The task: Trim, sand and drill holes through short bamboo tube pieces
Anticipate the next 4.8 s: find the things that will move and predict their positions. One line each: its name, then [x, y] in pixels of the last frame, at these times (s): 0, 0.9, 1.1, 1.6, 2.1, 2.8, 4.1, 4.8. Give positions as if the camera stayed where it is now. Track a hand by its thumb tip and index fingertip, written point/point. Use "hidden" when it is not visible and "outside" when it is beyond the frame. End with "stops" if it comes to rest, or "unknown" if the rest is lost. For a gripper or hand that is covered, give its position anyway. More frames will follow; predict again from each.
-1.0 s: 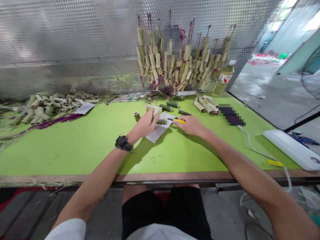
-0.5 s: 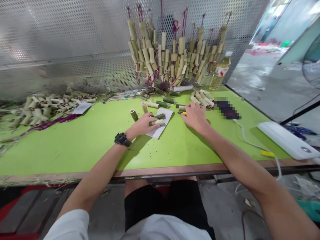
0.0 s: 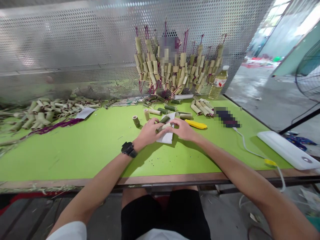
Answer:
pale bamboo tube: [166, 127] [174, 130] [172, 133] [167, 136] [168, 134] [167, 134] [168, 126] [170, 129]
white sandpaper sheet: [167, 130] [172, 141] [169, 142] stops
dark green bamboo tube: [163, 121] [150, 122] stops
left hand: [167, 130]/[165, 127] [173, 149]/[169, 130] [170, 148]/[167, 129] stops
right hand: [165, 128]/[166, 126] [176, 132]/[176, 130] [175, 135]/[172, 131] [162, 137]/[165, 135] [164, 138]/[164, 133] [165, 137]/[164, 130] [171, 118]/[164, 124] [167, 141]/[165, 134]

